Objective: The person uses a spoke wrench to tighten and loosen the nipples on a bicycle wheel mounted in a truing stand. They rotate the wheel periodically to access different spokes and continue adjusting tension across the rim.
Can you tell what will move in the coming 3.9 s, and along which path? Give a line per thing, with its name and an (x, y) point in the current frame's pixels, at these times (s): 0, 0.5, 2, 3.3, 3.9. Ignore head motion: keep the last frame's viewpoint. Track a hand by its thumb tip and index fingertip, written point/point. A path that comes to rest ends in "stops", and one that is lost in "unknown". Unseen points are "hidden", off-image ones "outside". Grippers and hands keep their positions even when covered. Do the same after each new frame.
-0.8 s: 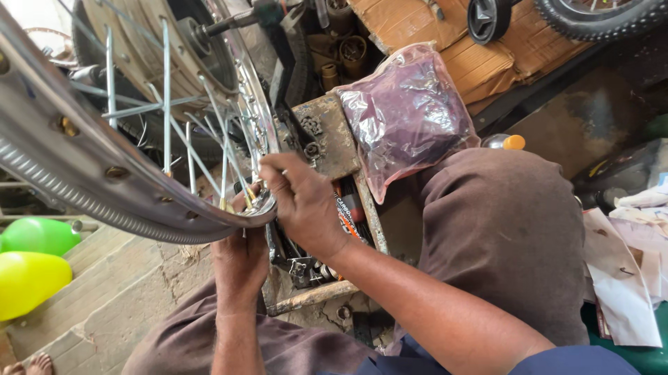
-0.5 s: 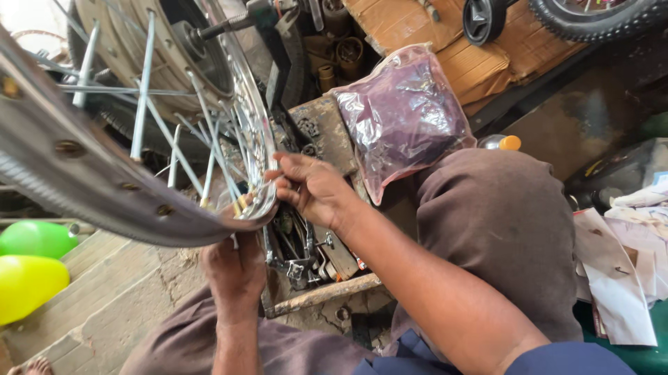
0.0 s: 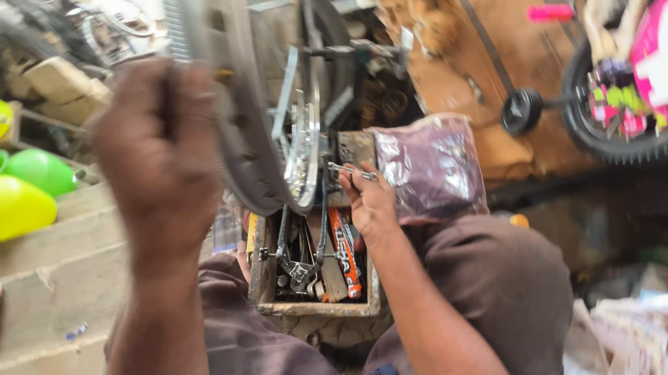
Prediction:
silver spoked wheel: (242, 89) (254, 94) (286, 101) (283, 107) (262, 111)
left hand: (184, 96)/(200, 110) (284, 223)/(280, 216) (290, 202)/(287, 194) (292, 206)/(288, 202) (281, 220)/(266, 207)

